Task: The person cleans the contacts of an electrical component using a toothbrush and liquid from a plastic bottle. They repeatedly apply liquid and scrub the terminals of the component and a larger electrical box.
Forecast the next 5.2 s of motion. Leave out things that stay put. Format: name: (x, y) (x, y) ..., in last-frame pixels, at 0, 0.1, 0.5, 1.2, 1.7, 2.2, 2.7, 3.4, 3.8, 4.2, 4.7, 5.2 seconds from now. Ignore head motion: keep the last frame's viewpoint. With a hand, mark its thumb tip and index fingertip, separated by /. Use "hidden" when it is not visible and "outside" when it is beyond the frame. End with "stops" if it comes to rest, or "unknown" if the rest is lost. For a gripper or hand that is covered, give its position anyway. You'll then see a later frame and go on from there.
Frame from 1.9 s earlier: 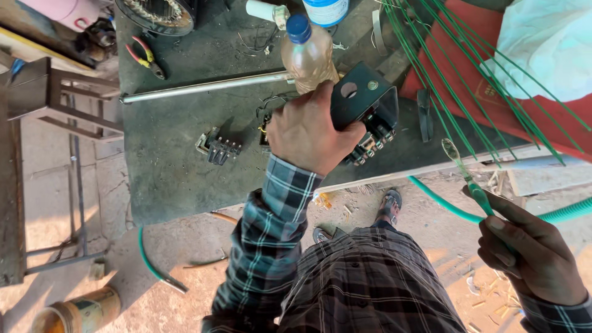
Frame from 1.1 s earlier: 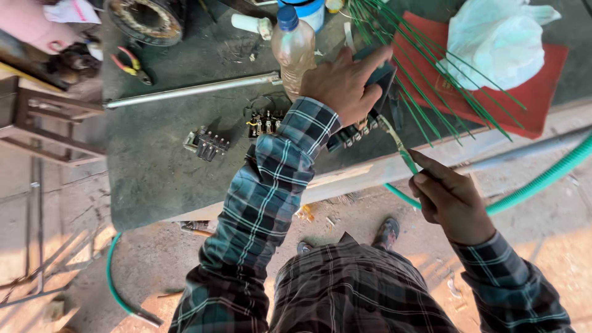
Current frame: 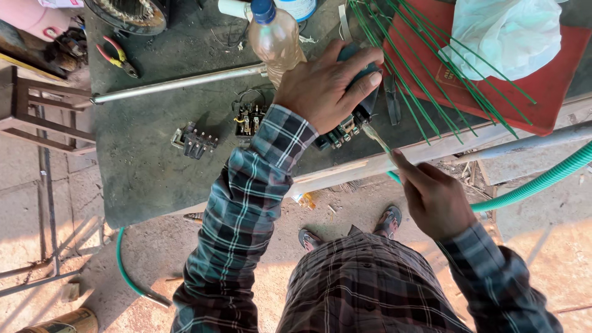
green and white toothbrush: (392, 154) (384, 159) (379, 153) (364, 158) (369, 163) (359, 168) (362, 153) (363, 139) (358, 146) (345, 149) (358, 157) (350, 155)
left hand: (376, 79)/(375, 56) (375, 79)/(376, 54) (379, 77)/(376, 55) (385, 81)/(379, 59) (380, 76)/(377, 50) (383, 75)/(380, 50) (385, 74)/(381, 48) (384, 75)/(380, 48) (383, 72)/(378, 49) (388, 73)/(381, 50) stops
right hand: (403, 178)/(391, 147) (397, 182)/(386, 152) (390, 173)/(376, 146) (377, 178)/(362, 148) (387, 191)/(373, 166) (370, 186)/(353, 160) (383, 178)/(363, 151) (374, 154)/(365, 133) (367, 165)/(359, 137) (366, 176)/(346, 150) (372, 172)/(361, 146) (356, 169)/(349, 144)

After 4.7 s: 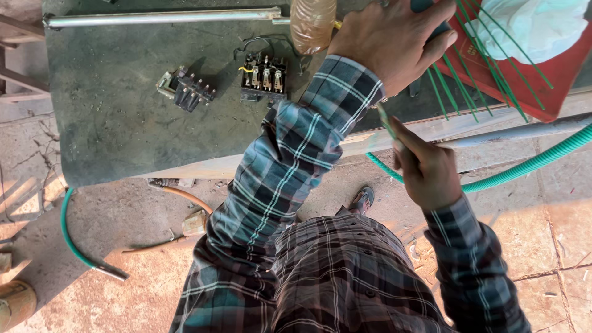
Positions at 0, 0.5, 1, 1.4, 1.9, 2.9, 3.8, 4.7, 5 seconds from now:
green and white toothbrush: (389, 128) (382, 124) (373, 124) (377, 112) (376, 117) (379, 128) (378, 144) (371, 124) (372, 138)
left hand: (451, 33)/(448, 4) (453, 31)/(447, 6) (447, 36)/(439, 13) (447, 37)/(441, 12) (445, 36)/(445, 6) (448, 37)/(447, 9) (445, 38)/(438, 13) (450, 34)/(437, 19) (449, 34)/(433, 18)
right hand: (402, 144)/(395, 116) (387, 139)/(382, 113) (392, 156)/(380, 129) (396, 146)/(377, 112) (384, 128)/(381, 105) (389, 168)/(382, 125) (386, 162)/(380, 132) (381, 155)/(367, 121) (390, 165)/(373, 136)

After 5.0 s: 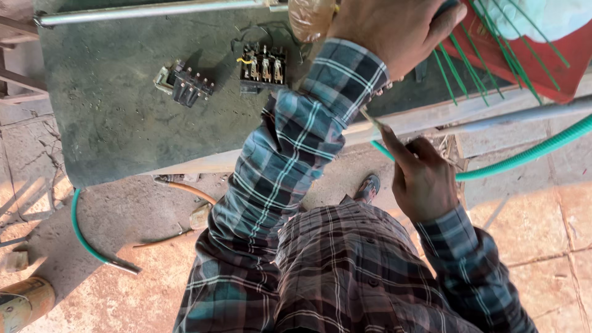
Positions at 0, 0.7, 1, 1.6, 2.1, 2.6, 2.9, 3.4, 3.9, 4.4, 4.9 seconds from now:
green and white toothbrush: (380, 128) (373, 113) (372, 114) (402, 139) (389, 138) (387, 148) (395, 126) (389, 121) (398, 109) (402, 97) (417, 88)
dark metal electrical box with terminals: (407, 39) (408, 46) (404, 43) (409, 43) (406, 46) (407, 52) (410, 48) (408, 46) (405, 50) (415, 47) (427, 38)
left hand: (460, 11)/outside (464, 14)/outside (460, 13)/outside (464, 15)/outside (460, 15)/(443, 3) (466, 18)/outside (467, 19)/outside (461, 20)/outside (460, 19)/outside (463, 25)/outside (475, 26)/outside
right hand: (399, 155)/(381, 125) (376, 137)/(364, 106) (382, 147)/(368, 107) (421, 165)/(414, 139) (400, 159)/(391, 133) (395, 168)/(391, 145) (414, 150)/(392, 127) (398, 132)/(390, 107) (411, 133)/(400, 106) (412, 129)/(405, 95) (426, 128)/(420, 89)

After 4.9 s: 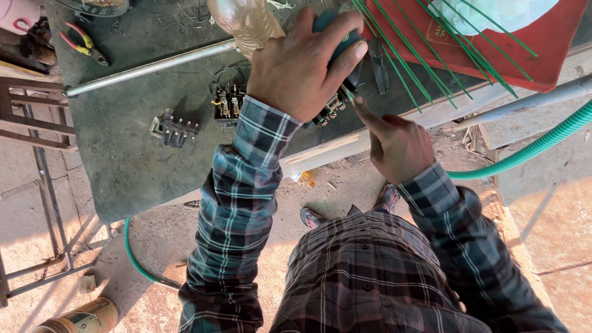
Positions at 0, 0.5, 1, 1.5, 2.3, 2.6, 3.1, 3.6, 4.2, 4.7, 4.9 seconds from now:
green and white toothbrush: (358, 102) (378, 119) (386, 125) (374, 119) (379, 112) (378, 108) (358, 110) (370, 151) (329, 144) (353, 136) (347, 120)
dark metal electrical box with terminals: (326, 68) (327, 67) (321, 75) (372, 48) (382, 51) (332, 79) (321, 83) stops
left hand: (364, 50)/(358, 22) (361, 52)/(357, 22) (359, 60)/(357, 28) (364, 44)/(358, 25) (364, 40)/(352, 32) (352, 50)/(341, 38) (349, 55)/(338, 31) (355, 53)/(345, 34) (360, 47)/(347, 35) (363, 53)/(349, 38) (363, 56)/(351, 38)
right hand: (378, 137)/(359, 103) (395, 146)/(376, 115) (403, 140)/(390, 118) (388, 133)/(373, 110) (391, 132)/(380, 104) (392, 127)/(375, 100) (371, 138)/(354, 106) (387, 169)/(375, 146) (346, 162)/(325, 139) (376, 157)/(355, 129) (373, 150)/(350, 121)

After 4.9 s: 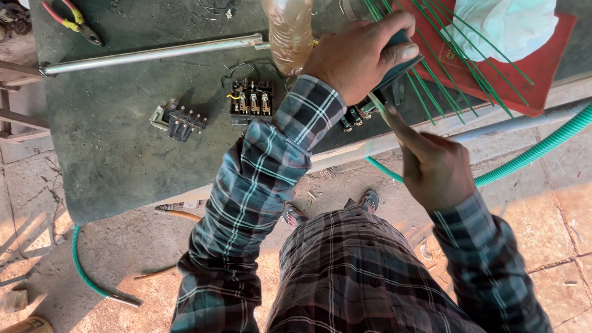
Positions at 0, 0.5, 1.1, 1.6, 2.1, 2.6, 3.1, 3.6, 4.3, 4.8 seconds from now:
green and white toothbrush: (386, 114) (392, 136) (450, 156) (473, 159) (458, 154) (429, 141) (436, 136) (444, 137) (423, 144) (422, 145)
dark metal electrical box with terminals: (374, 74) (371, 74) (396, 73) (337, 132) (352, 126) (345, 125) (350, 100) (346, 104) stops
plastic bottle with blue cap: (290, 28) (290, 28) (290, 28) (290, 28) (290, 28) (290, 28) (290, 28) (328, 6) outside outside
left hand: (417, 50)/(403, 32) (417, 50)/(404, 32) (380, 85)/(409, 31) (284, 160)/(259, 131) (292, 132)/(275, 107) (305, 123)/(310, 101) (320, 87)/(311, 68) (350, 24)/outside (363, 21)/(390, 5) (370, 14)/(389, 5)
right hand: (407, 145)/(391, 114) (414, 157)/(393, 124) (468, 176)/(460, 148) (492, 177)/(481, 153) (475, 173)/(467, 149) (439, 160)/(435, 139) (447, 160)/(439, 137) (451, 159)/(428, 141) (445, 163)/(407, 145) (441, 162)/(403, 143)

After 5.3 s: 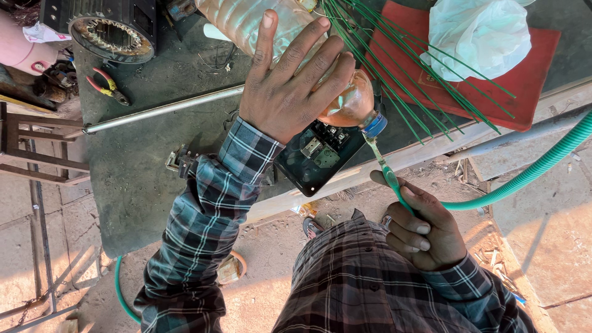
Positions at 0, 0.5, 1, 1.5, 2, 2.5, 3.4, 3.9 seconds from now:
green and white toothbrush: (389, 176) (388, 176) (387, 176) (385, 167) (384, 165) (415, 153) (356, 147) (347, 147)
plastic bottle with blue cap: (292, 57) (291, 57) (286, 55) (197, 87) (184, 100) (176, 107) stops
left hand: (331, 70)/(342, 65) (332, 75)/(341, 66) (324, 70)/(334, 63) (227, 89)/(178, 60) (211, 104)/(156, 86) (257, 158)/(214, 136) (351, 173)/(294, 137) (351, 173)/(298, 138)

